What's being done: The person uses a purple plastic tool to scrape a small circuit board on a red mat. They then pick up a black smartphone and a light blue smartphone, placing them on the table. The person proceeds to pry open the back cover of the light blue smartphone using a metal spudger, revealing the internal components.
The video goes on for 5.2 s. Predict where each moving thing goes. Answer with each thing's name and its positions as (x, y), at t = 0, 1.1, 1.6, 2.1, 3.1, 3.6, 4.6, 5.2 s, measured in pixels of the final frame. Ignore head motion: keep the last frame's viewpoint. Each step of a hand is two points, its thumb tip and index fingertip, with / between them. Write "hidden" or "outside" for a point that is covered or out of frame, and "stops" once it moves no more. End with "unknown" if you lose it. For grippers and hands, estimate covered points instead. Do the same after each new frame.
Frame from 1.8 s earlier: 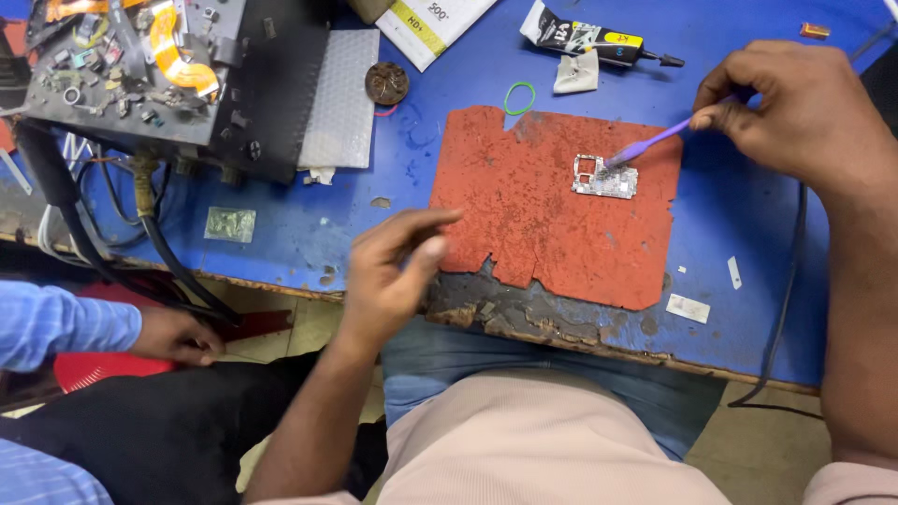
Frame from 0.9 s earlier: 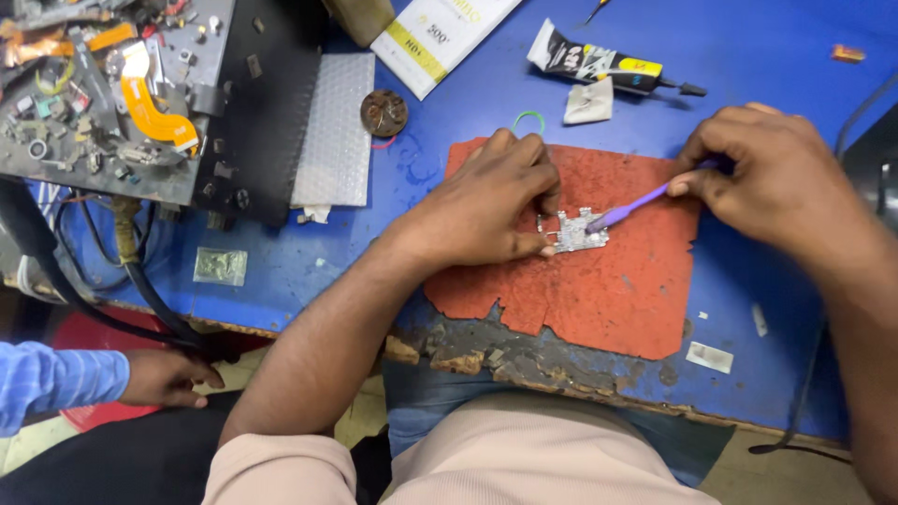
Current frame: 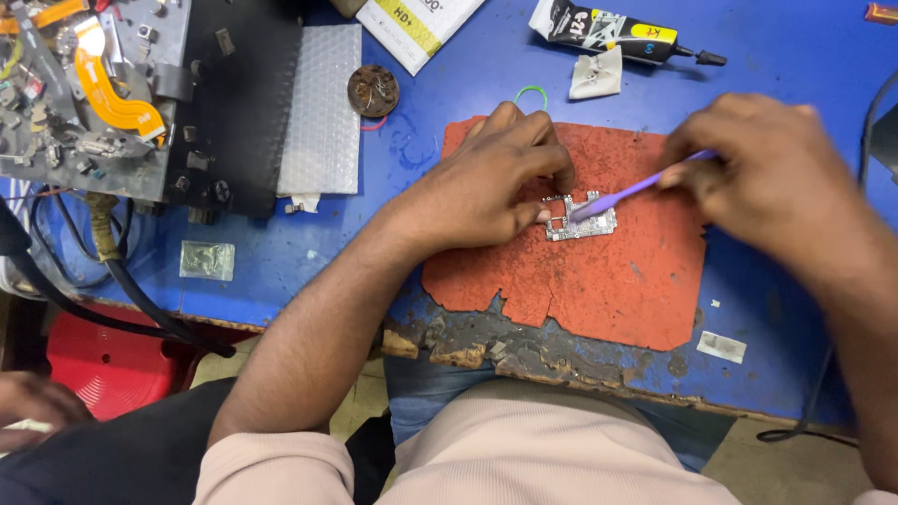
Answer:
purple toothbrush: (645, 184) (640, 189) (644, 192) (632, 181) (621, 214) (651, 193) (635, 193) (640, 196)
left hand: (533, 216)/(558, 189) (535, 216)/(554, 196) (540, 222)/(557, 202) (547, 190)/(561, 168) (519, 84)/(527, 65) (521, 125)/(533, 111) (526, 140)/(535, 126) (535, 146)/(543, 133)
right hand: (666, 174)/(669, 155) (658, 181)/(665, 165) (662, 181)/(669, 167) (666, 172)/(671, 162) (647, 213)/(647, 198) (678, 180)/(674, 169) (673, 191)/(675, 177) (668, 188)/(670, 178)

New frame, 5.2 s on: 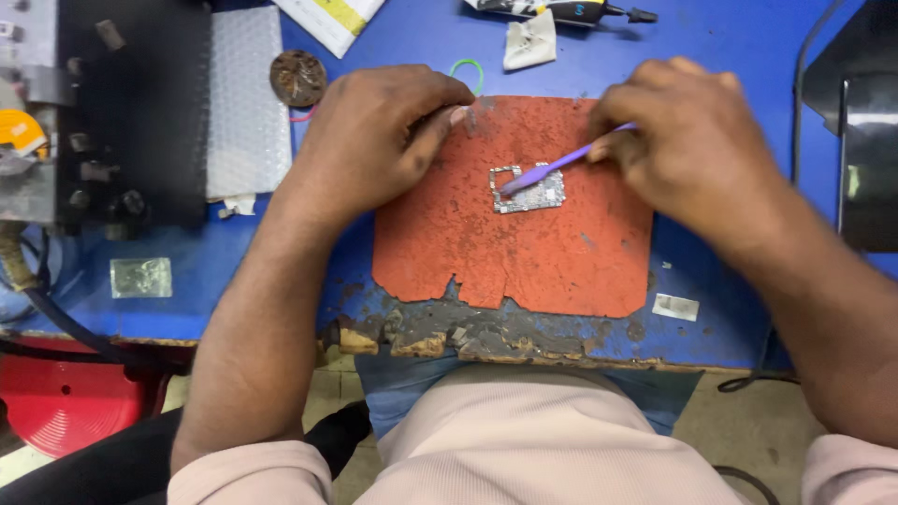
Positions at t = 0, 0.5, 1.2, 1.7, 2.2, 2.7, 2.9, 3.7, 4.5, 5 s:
purple toothbrush: (575, 156) (598, 142) (573, 164) (596, 152) (565, 171) (596, 148) (577, 158) (588, 151) (575, 156) (571, 161)
left hand: (453, 115)/(461, 100) (457, 119)/(462, 104) (449, 123)/(455, 105) (450, 120)/(458, 101) (452, 121)/(460, 103) (450, 124)/(458, 105) (450, 126)/(461, 107) (450, 129)/(458, 111) stops
right hand: (601, 145)/(602, 134) (610, 138)/(617, 126) (608, 155)/(601, 143) (611, 144)/(610, 120) (596, 167)/(597, 150) (613, 130)/(613, 109) (606, 145)/(605, 128) (611, 139)/(610, 122) (605, 141)/(604, 123) (599, 149)/(600, 135)

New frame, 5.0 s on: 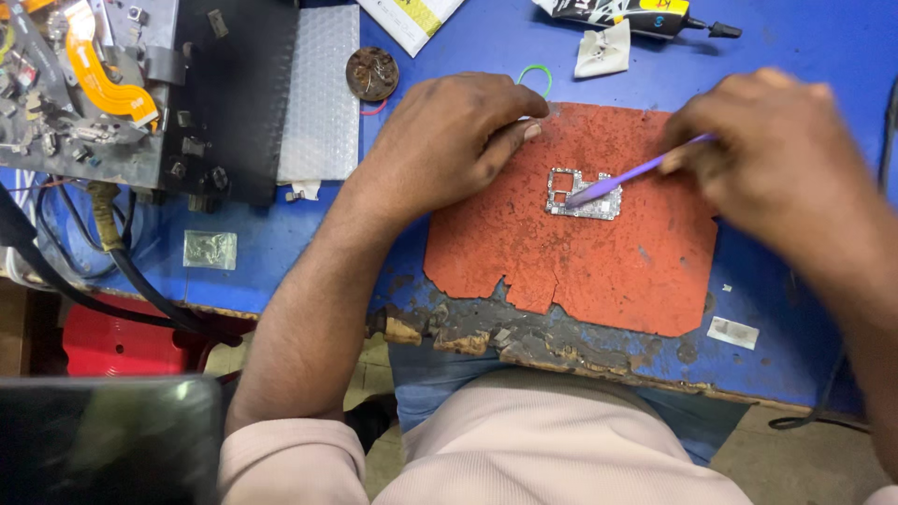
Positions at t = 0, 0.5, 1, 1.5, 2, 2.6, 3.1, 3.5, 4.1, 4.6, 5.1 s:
purple toothbrush: (644, 168) (643, 163) (627, 165) (683, 167) (602, 247) (600, 240) (601, 257) (645, 245) (738, 133) (776, 111) outside
light blue smartphone: (105, 442) (105, 442) (105, 442) (121, 417) (242, 351) (268, 236) (333, 150) (402, 34) (451, 61) (455, 22) (479, 11)
black phone case: hidden (64, 456) (64, 456) (108, 439) (241, 362) (261, 241) (326, 155) (394, 37) (446, 61) (450, 22) (472, 11)
left hand: (531, 132)/(538, 113) (536, 126)/(543, 65) outside/(160, 329) outside/(145, 309) (328, 333)/(259, 234) (188, 306)/(292, 187) (204, 178)/(336, 89) (238, 10)/outside (330, 2)/outside (424, 112)/outside (447, 95)/(437, 10)
right hand: (675, 159)/(678, 145) (676, 119)/(684, 116) (679, 103)/(684, 111) (702, 101)/(713, 97) (679, 151)/(692, 137) (689, 154)/(698, 136) (687, 173)/(698, 152) (707, 164)/(715, 144) (739, 108)/(757, 82) (793, 62)/(763, 32) (759, 111)/(727, 95)

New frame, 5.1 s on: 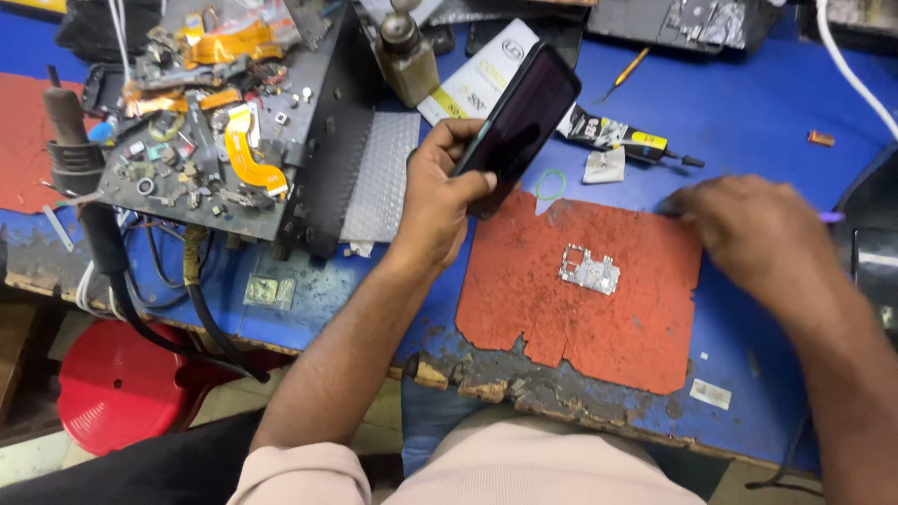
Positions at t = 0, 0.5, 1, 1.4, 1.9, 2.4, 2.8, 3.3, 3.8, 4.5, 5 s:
purple toothbrush: (751, 210) (784, 160) stops
small circuit board: (589, 269) (579, 263) (635, 210) (684, 163) stops
light blue smartphone: (515, 129) (531, 139) (571, 194) (591, 212) (578, 239) (554, 271) (568, 245) (571, 248) (612, 233) (715, 189) (699, 193)
black phone case: (512, 129) (526, 138) (562, 191) (583, 209) (571, 235) (545, 266) (557, 241) (562, 244) (554, 233) (497, 116) (502, 109)
left hand: (490, 178)/(489, 125) (504, 163)/(496, 123) (520, 155)/(552, 164) (541, 182)/(561, 187) (545, 184)/(564, 197) (552, 189)/(565, 219) (531, 174)/(547, 213) (537, 178)/(559, 216) (538, 173)/(547, 191) (461, 134)/(457, 107) (486, 137)/(486, 108)
right hand: (695, 211)/(674, 200) (596, 293)/(583, 253) (596, 272)/(629, 171) (582, 280)/(630, 191) (604, 300)/(612, 204) (582, 326)/(570, 216) (593, 293)/(586, 191) (598, 306)/(590, 195) (593, 298)/(641, 192) (814, 177)/(662, 153) (791, 177)/(657, 158)

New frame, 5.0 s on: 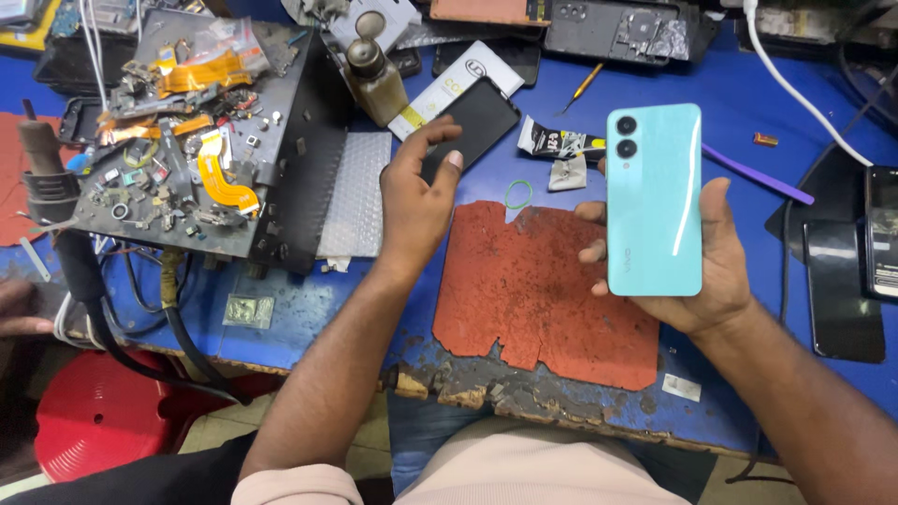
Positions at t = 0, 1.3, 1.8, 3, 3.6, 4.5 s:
light blue smartphone: (654, 201) (564, 233) (542, 237) (541, 206) (572, 197) (564, 245)
black phone case: (466, 129) (457, 149) stops
left hand: (455, 156)/(455, 130) (537, 214)/(543, 185) (516, 208)/(519, 187) (528, 178)/(515, 138) (514, 187)/(518, 149) (534, 233)/(542, 214)
right hand: (733, 182)/(613, 170) (584, 246)/(577, 229) (588, 257)/(577, 225) (556, 244)/(543, 216) (623, 209)/(626, 186) (711, 197)/(708, 179)

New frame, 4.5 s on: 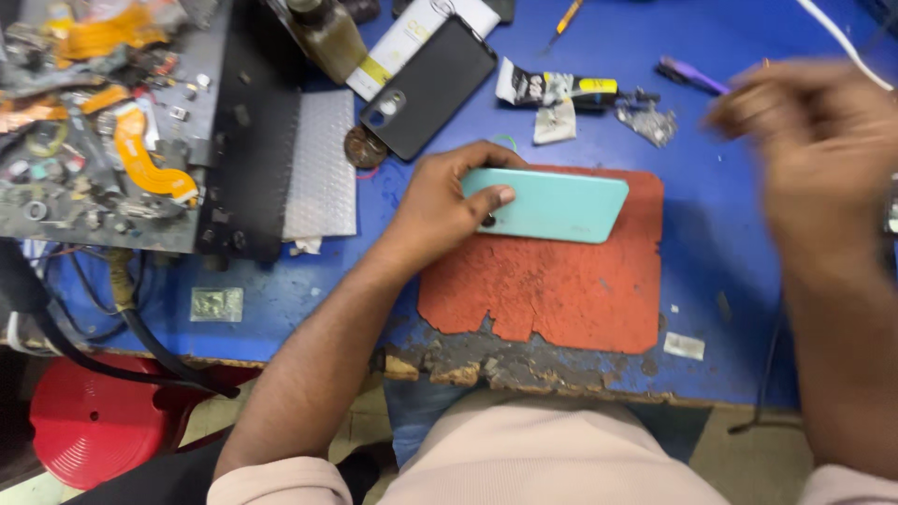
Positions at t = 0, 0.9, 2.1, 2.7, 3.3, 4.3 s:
thin metal pry blade: (685, 345) hidden (545, 175) (543, 175) (539, 176) (533, 180)
left hand: (510, 194)/(518, 169) (522, 201)/(524, 162) (528, 218)/(523, 166) stops
right hand: (711, 139)/(708, 116) (672, 405)/(658, 365) (565, 181)/(573, 179) (565, 179)/(569, 179) (560, 176)/(562, 178) (558, 179)/(552, 177)

